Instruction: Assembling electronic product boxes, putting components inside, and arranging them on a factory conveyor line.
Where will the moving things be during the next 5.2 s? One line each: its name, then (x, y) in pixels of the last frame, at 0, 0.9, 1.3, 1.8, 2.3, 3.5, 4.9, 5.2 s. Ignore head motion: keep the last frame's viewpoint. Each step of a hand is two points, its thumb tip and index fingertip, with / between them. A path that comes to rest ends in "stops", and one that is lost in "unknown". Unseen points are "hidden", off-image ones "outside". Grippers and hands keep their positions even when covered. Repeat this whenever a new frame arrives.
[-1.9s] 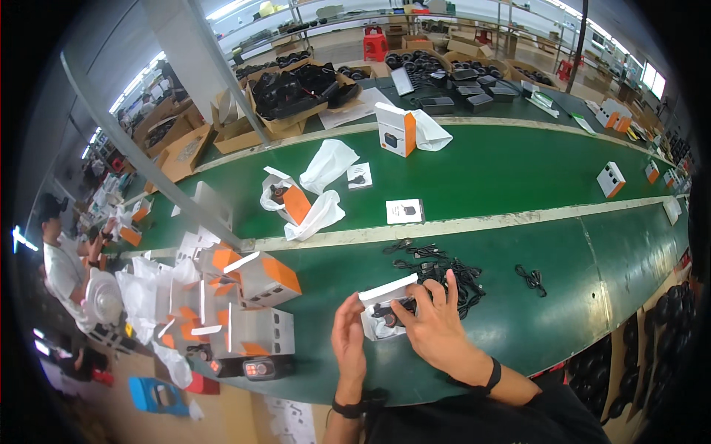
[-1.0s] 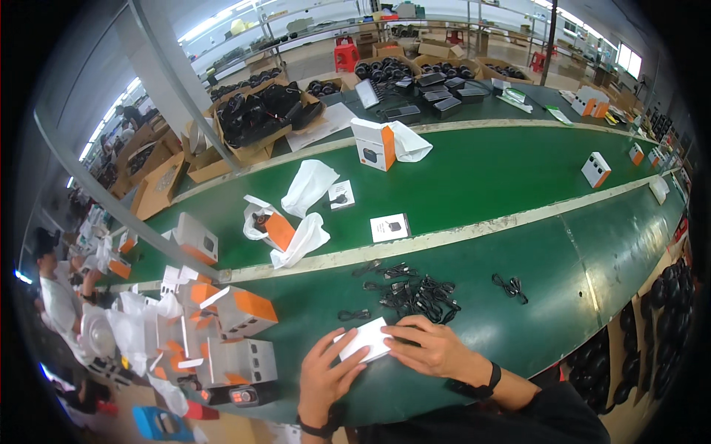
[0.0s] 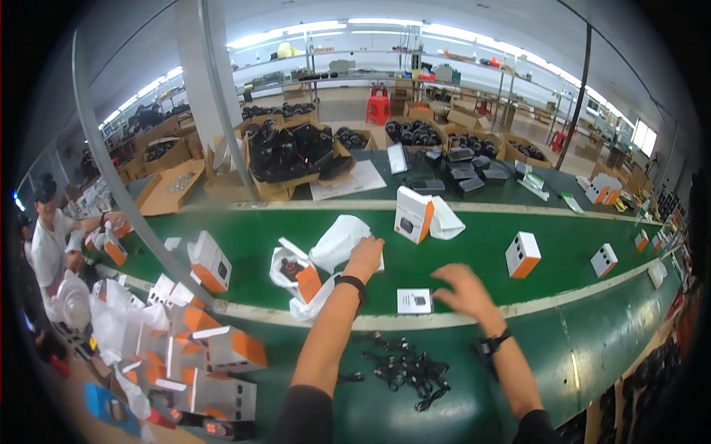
white instruction booklet: (414, 301) (421, 273) (437, 261) (441, 287) (442, 306) outside hidden hidden
white instruction booklet: (377, 262) (402, 257) (427, 257) (431, 284) (437, 302) outside hidden hidden
white foam bag: (312, 303) (312, 303) (377, 293) (354, 237) (351, 338) hidden hidden hidden
white foam bag: (338, 241) (338, 241) (338, 241) (361, 242) (342, 333) hidden hidden hidden
white foam bag: (446, 220) (446, 220) (446, 220) (446, 220) (446, 220) (446, 220) (446, 220) (500, 249)
left hand: (382, 257)/(384, 243) (405, 263)/(400, 244) (369, 290)/(370, 279) (361, 248)/(357, 245) (359, 319)/(347, 292) outside (222, 439)/(223, 435) (220, 441)/(220, 435)
right hand: (442, 296)/(439, 276) (422, 279)/(432, 255) (436, 265)/(439, 264) (441, 294)/(442, 289) (448, 310)/(446, 305) outside (459, 273)/(462, 264) (489, 238)/(496, 234)

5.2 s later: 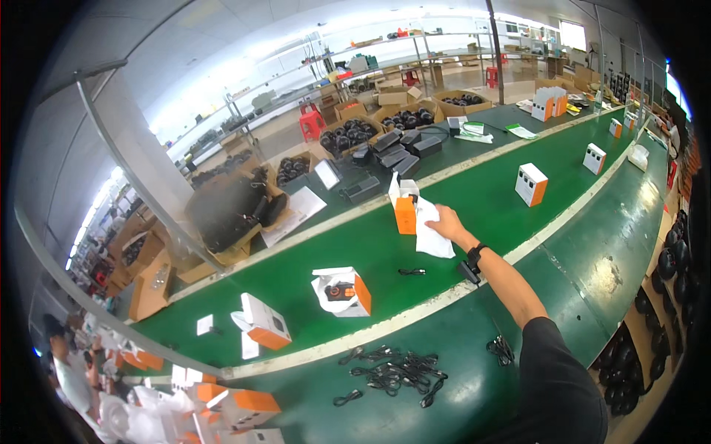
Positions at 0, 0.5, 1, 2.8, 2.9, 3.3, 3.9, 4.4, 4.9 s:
white and orange product box: (404, 206) (420, 240) (429, 243) (407, 410) outside outside outside outside outside
white foam bag: (431, 231) (431, 284) (466, 251) hidden hidden hidden hidden hidden hidden
coiled black cable: (412, 271) (412, 271) (412, 271) (412, 271) (412, 271) (471, 264) outside hidden hidden
left hand: outside outside outside outside outside/(324, 440) outside/(321, 435) outside/(324, 439) (368, 439)/(339, 419) outside
right hand: (427, 218)/(433, 211) (428, 272)/(425, 262) (467, 229)/(451, 229) (428, 420)/(440, 388) outside/(398, 410) (484, 257)/(480, 246) outside (391, 438)/(382, 425) outside/(396, 439)

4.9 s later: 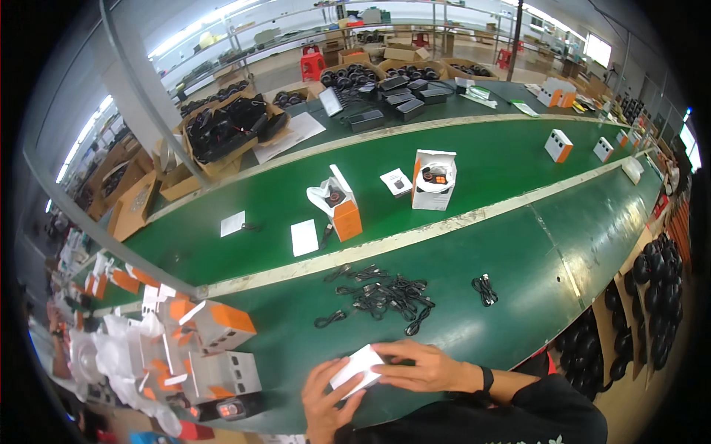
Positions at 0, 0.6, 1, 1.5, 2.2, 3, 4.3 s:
white and orange product box: (358, 372) (483, 217) (518, 145) stops
white and orange product box: (433, 181) (433, 181) (433, 181) (444, 177) (404, 358) (395, 353) (387, 360)
coiled black cable: (483, 290) (483, 290) (483, 290) (483, 290) (487, 286) (389, 353) hidden
left hand: (369, 393)/(363, 374) (346, 382)/(336, 351) (359, 379)/(351, 354) (356, 381)/(347, 359) (389, 377)/(375, 357) (388, 368)/(350, 334) (385, 390)/(395, 373)
right hand: (389, 377)/(386, 363) (488, 240)/(503, 221) (480, 194)/(496, 152) (454, 201)/(460, 172) (492, 287)/(498, 278) (407, 358)/(405, 347) (411, 382)/(409, 361)

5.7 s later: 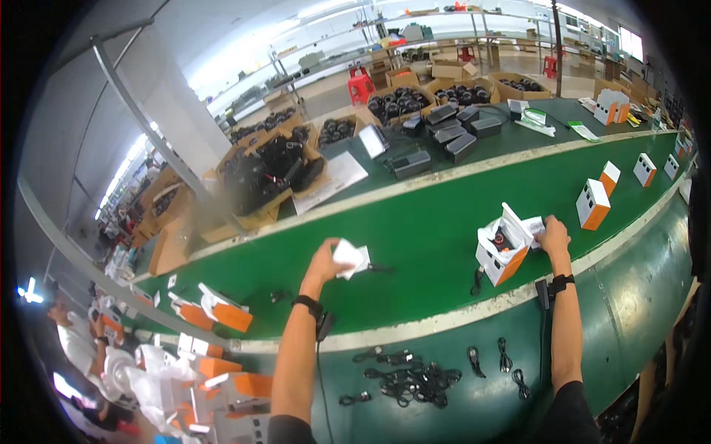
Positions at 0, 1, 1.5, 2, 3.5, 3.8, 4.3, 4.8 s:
white and orange product box: (502, 248) (502, 248) (502, 248) (502, 248) outside outside outside outside
white instruction booklet: (533, 230) outside outside hidden hidden hidden hidden hidden
white instruction booklet: (347, 256) outside outside hidden hidden hidden hidden hidden
white instruction booklet: (359, 262) outside outside hidden hidden hidden hidden hidden
coiled black cable: (478, 280) hidden hidden hidden (544, 253) (547, 254) outside outside
left hand: (355, 267)/(339, 241) outside outside outside outside/(334, 437) outside/(316, 436) outside/(317, 430) outside/(337, 428)

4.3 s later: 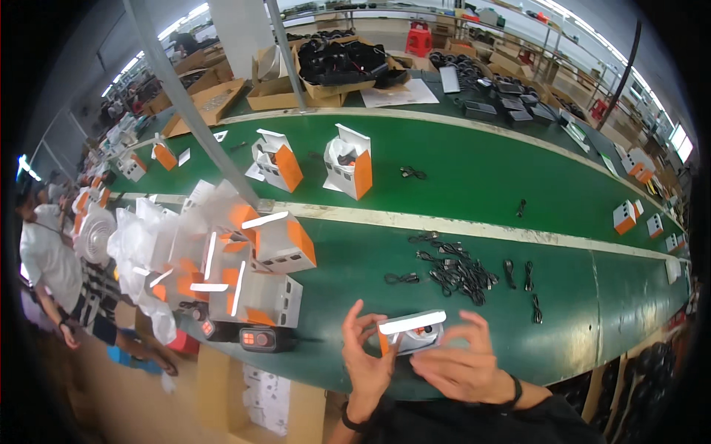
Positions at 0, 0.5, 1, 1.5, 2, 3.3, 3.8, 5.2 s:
white and orange product box: (411, 334) (406, 328) (430, 332) (445, 325) (575, 212) (624, 205) stops
white and orange product box: (349, 163) (349, 163) (349, 163) (349, 163) (349, 163) (390, 305) (412, 313) (591, 193)
white and orange product box: (278, 162) (278, 162) (278, 162) (278, 162) (278, 162) (278, 162) (278, 162) (395, 157)
coiled black cable: (416, 359) (408, 324) hidden hidden hidden hidden hidden hidden
left hand: (404, 336)/(362, 302) (394, 338)/(382, 305) (410, 366)/(415, 342) (400, 365)/(411, 345) (403, 197)/(352, 148) (395, 321)/(365, 281) (398, 341)/(405, 325) (400, 185)/(369, 143)
right hand: (427, 371)/(419, 363) (434, 341)/(416, 326) (435, 357)/(435, 344) (426, 354)/(424, 337) (574, 222)/(588, 219) (417, 318)/(398, 306) (430, 337)/(430, 318) (563, 210)/(569, 202)

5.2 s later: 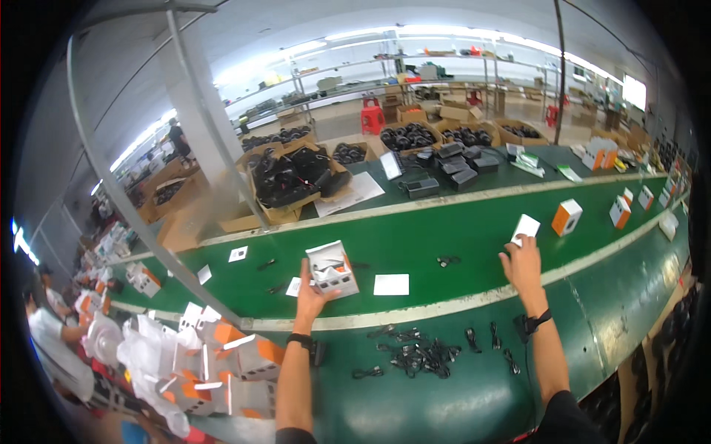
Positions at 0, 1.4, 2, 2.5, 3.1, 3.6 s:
white and orange product box: (524, 232) (470, 290) stops
white and orange product box: (331, 271) (301, 419) (312, 418) (313, 416) (322, 418) (346, 405)
left hand: (343, 294)/(309, 261) (323, 421)/(313, 406) (332, 419)/(317, 410) (339, 408)/(323, 393) (349, 433)/(346, 419) (350, 434)/(347, 414)
right hand: (506, 258)/(509, 248) (357, 419)/(337, 410) (357, 426)/(347, 411) (362, 419)/(345, 409) (366, 426)/(357, 406) (364, 422)/(354, 402)

